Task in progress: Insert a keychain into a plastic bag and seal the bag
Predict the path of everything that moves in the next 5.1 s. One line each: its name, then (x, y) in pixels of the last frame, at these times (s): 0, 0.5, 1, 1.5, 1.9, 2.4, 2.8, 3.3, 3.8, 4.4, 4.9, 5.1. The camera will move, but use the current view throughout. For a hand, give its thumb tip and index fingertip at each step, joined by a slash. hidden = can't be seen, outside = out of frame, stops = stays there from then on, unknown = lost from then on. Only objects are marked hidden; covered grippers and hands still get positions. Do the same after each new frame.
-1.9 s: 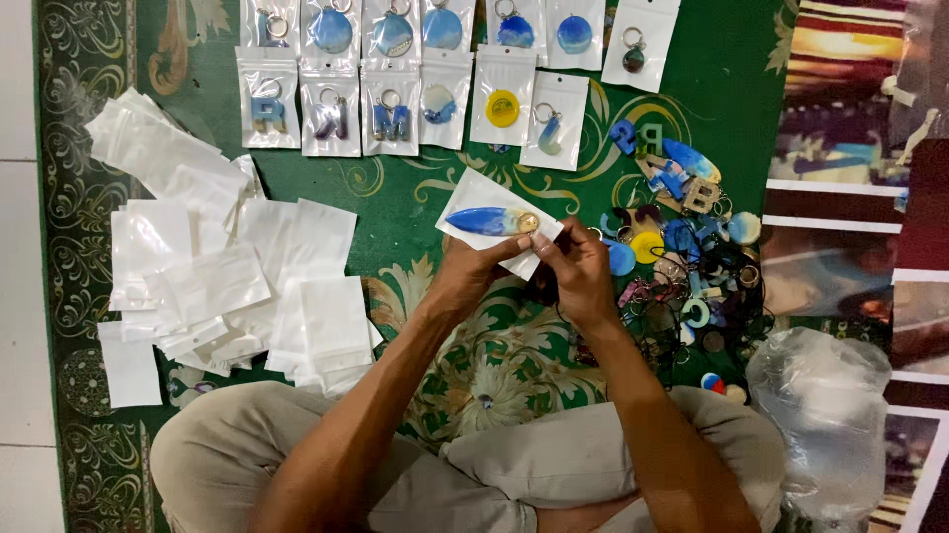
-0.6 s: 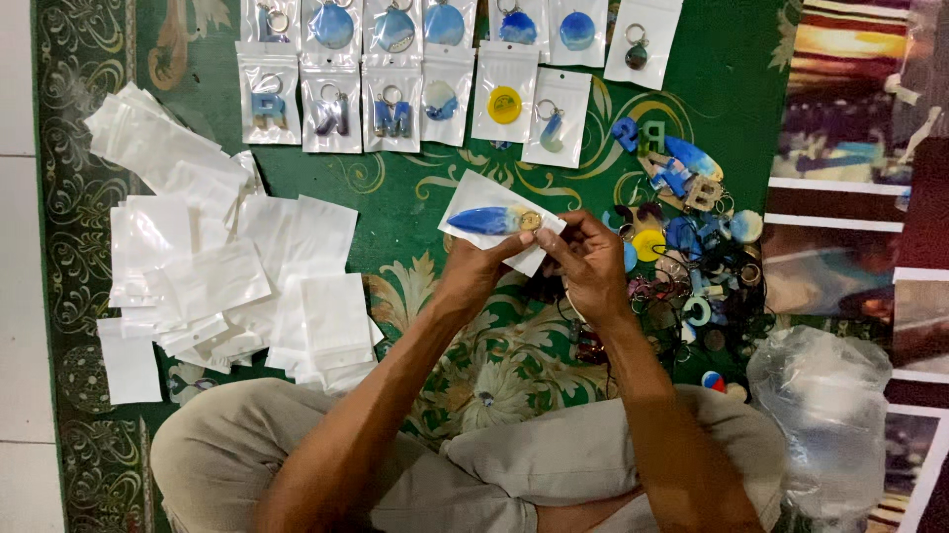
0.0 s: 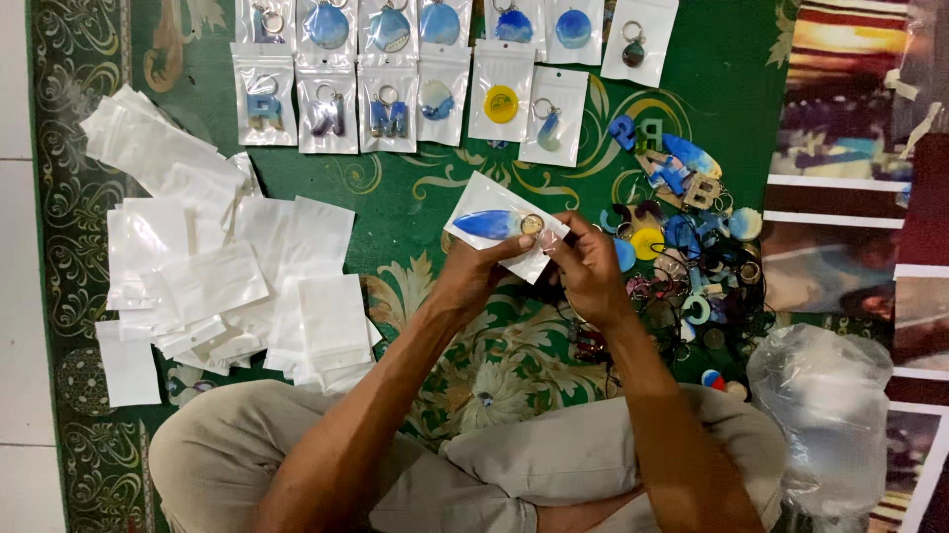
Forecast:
bagged blue surfboard keychain: (506, 227) (506, 225) (504, 221) (511, 225) (512, 224) (510, 225) (518, 220) (516, 210) (524, 222) (544, 222) (595, 182) (608, 136)
left hand: (542, 241)/(528, 217) (539, 242)/(523, 219) (544, 246)/(524, 219) (547, 257)/(535, 231) (543, 255)/(533, 222) (560, 240)/(539, 255) (556, 243)/(535, 276) (545, 247)/(531, 258) (497, 206)/(492, 208) (539, 250)/(529, 224) (520, 247)/(518, 215) (515, 226)/(511, 215)
right hand: (544, 238)/(540, 241) (550, 238)/(545, 236) (543, 235)/(550, 244) (548, 231)/(559, 238) (546, 230)/(549, 239) (550, 233)/(556, 241) (556, 223)/(562, 232) (549, 226)/(551, 225) (552, 225)/(548, 221) (547, 223)/(552, 216) (598, 190)/(596, 175) (618, 146)/(622, 122)

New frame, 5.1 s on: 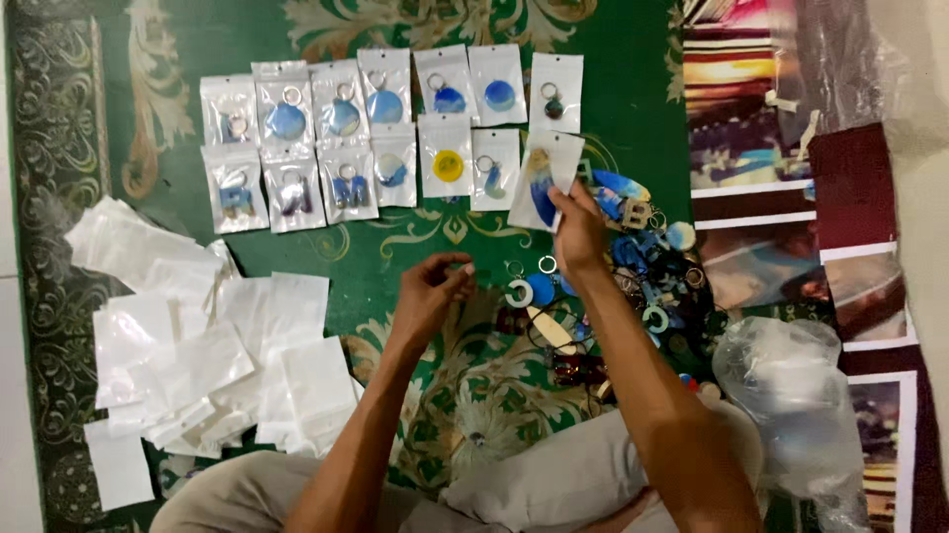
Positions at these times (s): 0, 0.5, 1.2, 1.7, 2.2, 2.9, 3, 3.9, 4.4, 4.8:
bagged blue surfboard keychain: (544, 181) (575, 159) (551, 161) stops
empty white plastic zip bag: (297, 308) (297, 308) (297, 308) (297, 308) (301, 304) (464, 305) (463, 301) (452, 262) (454, 272) (460, 301)
left hand: (474, 270)/(470, 261) (460, 260)/(458, 253) (291, 367)/(263, 346) (319, 357)/(295, 322) (305, 344)/(289, 314) (427, 302)/(428, 294) (436, 287)/(433, 312) (481, 302)/(468, 286) (464, 310)/(460, 304) (461, 314)/(458, 288)
right hand: (552, 188)/(553, 168) (576, 164)/(603, 155) (568, 156)/(583, 166) (422, 295)/(428, 281) (317, 308)/(329, 281) (460, 331)/(463, 319) (465, 318)/(483, 305) (460, 299)/(474, 305) (463, 305)/(468, 306) (474, 307)/(468, 293)

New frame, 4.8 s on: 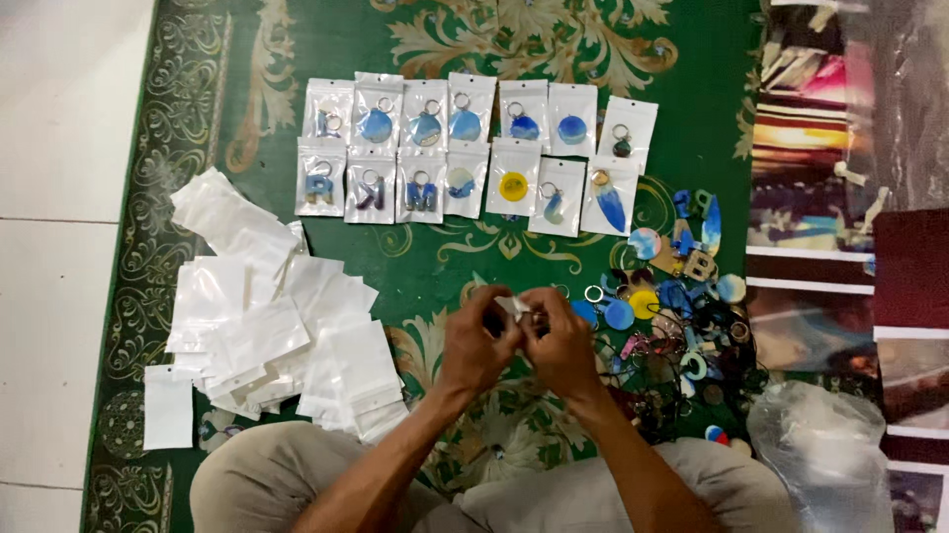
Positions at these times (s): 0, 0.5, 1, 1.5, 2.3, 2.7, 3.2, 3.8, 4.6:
empty white plastic zip bag: (512, 308) (532, 315) (529, 275) (503, 320) (474, 321) (479, 316) (446, 296) (481, 309) (463, 291)
white letter C keychain: (563, 315) (563, 315) (563, 315) (563, 315) (563, 315) (563, 315) (565, 313) (526, 300) (510, 299)
left hand: (510, 320)/(512, 295) (521, 328)/(533, 300) (507, 295)/(506, 300) (548, 312)/(542, 324) (510, 310)/(455, 271) (509, 304)/(471, 275) (479, 273)/(443, 259) (506, 290)/(517, 294) (496, 289)/(494, 282)
right hand: (523, 316)/(520, 302) (525, 326)/(519, 304) (552, 292)/(557, 291) (521, 314)/(530, 312) (509, 317)/(513, 342) (503, 325)/(512, 341) (553, 321)/(573, 306) (527, 313)/(545, 309) (531, 301)/(527, 296)

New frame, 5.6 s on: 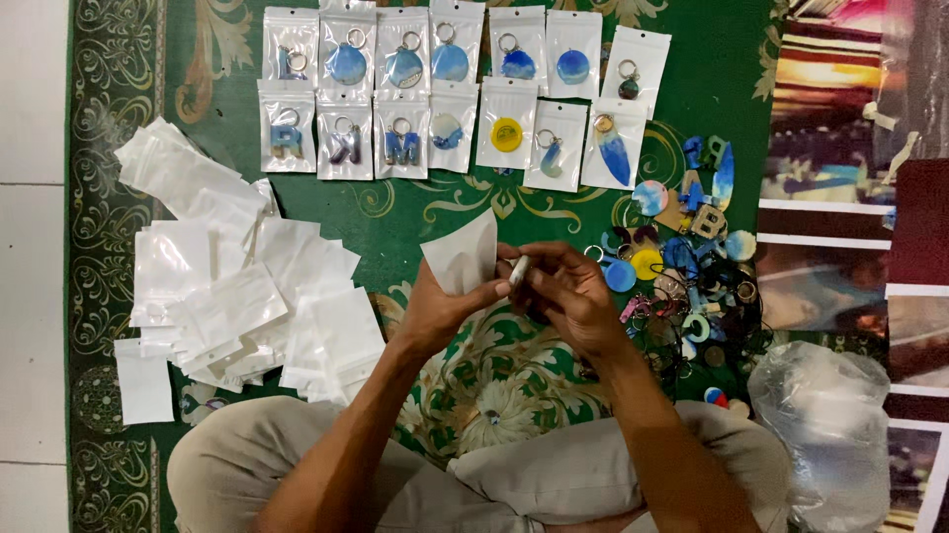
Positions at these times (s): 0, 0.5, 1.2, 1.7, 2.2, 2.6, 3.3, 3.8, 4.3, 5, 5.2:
empty white plastic zip bag: (463, 258) (468, 264) (471, 264) (467, 267) (481, 277) (466, 262) (464, 259) (459, 257) (462, 257) (455, 249) (463, 255)
left hand: (512, 287)/(511, 252) (523, 297)/(516, 263) (517, 293)/(517, 259) (521, 296)/(514, 263) (522, 300)/(515, 257) (525, 289)/(515, 261) (525, 285)/(514, 255) (514, 278)/(506, 256) (512, 283)/(507, 253) (507, 268)/(502, 240) (521, 283)/(515, 240)
right hand: (531, 278)/(522, 251) (541, 267)/(530, 247) (511, 296)/(531, 241) (516, 292)/(527, 249) (519, 288)/(540, 234) (507, 295)/(529, 241) (513, 282)/(524, 241) (517, 283)/(533, 248) (531, 267)/(535, 257) (526, 283)/(525, 244) (542, 268)/(533, 244)

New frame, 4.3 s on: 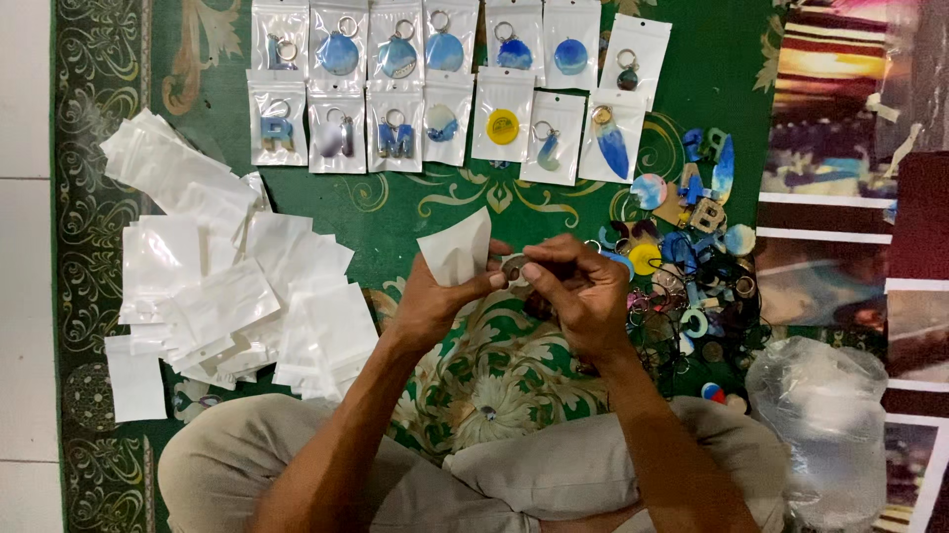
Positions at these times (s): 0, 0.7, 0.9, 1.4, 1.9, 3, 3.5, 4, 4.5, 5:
white letter C keychain: (516, 272) (510, 261) (509, 263) (510, 259) (513, 259) (509, 253) (514, 247) (515, 253) (513, 261) (506, 260)
left hand: (508, 279)/(502, 248) (502, 263)/(497, 234) (517, 279)/(510, 234) (509, 274)/(503, 228) (503, 270)/(500, 234) (495, 259)/(497, 235) (509, 269)/(503, 241) (499, 261)/(498, 245) (508, 274)/(507, 262) (494, 256)/(494, 242)

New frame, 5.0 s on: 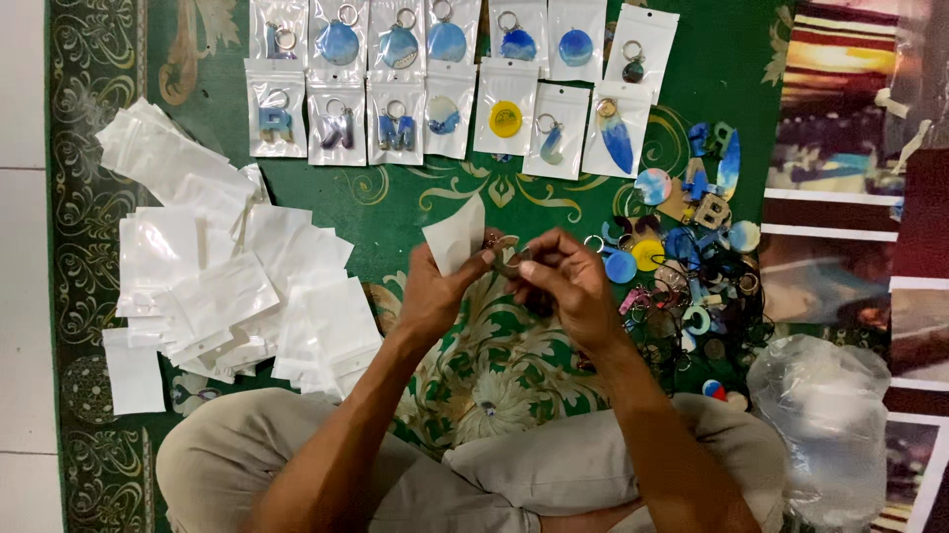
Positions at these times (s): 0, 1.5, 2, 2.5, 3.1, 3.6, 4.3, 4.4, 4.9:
empty white plastic zip bag: (457, 238) (450, 235) (462, 241) (467, 248) (470, 253) (459, 246) (463, 247) (464, 248) (453, 242)
white letter C keychain: (509, 255) (501, 257) (508, 263) (498, 271) (503, 269) (516, 256) (514, 260) (513, 261) (512, 251)
right hand: (523, 266)/(527, 260) (506, 282)/(510, 240) (515, 271)/(521, 241) (519, 262)/(519, 235) (498, 296)/(510, 241) (503, 281)/(527, 233) (498, 286)/(526, 237) (499, 286)/(525, 236) (523, 261)/(527, 226)

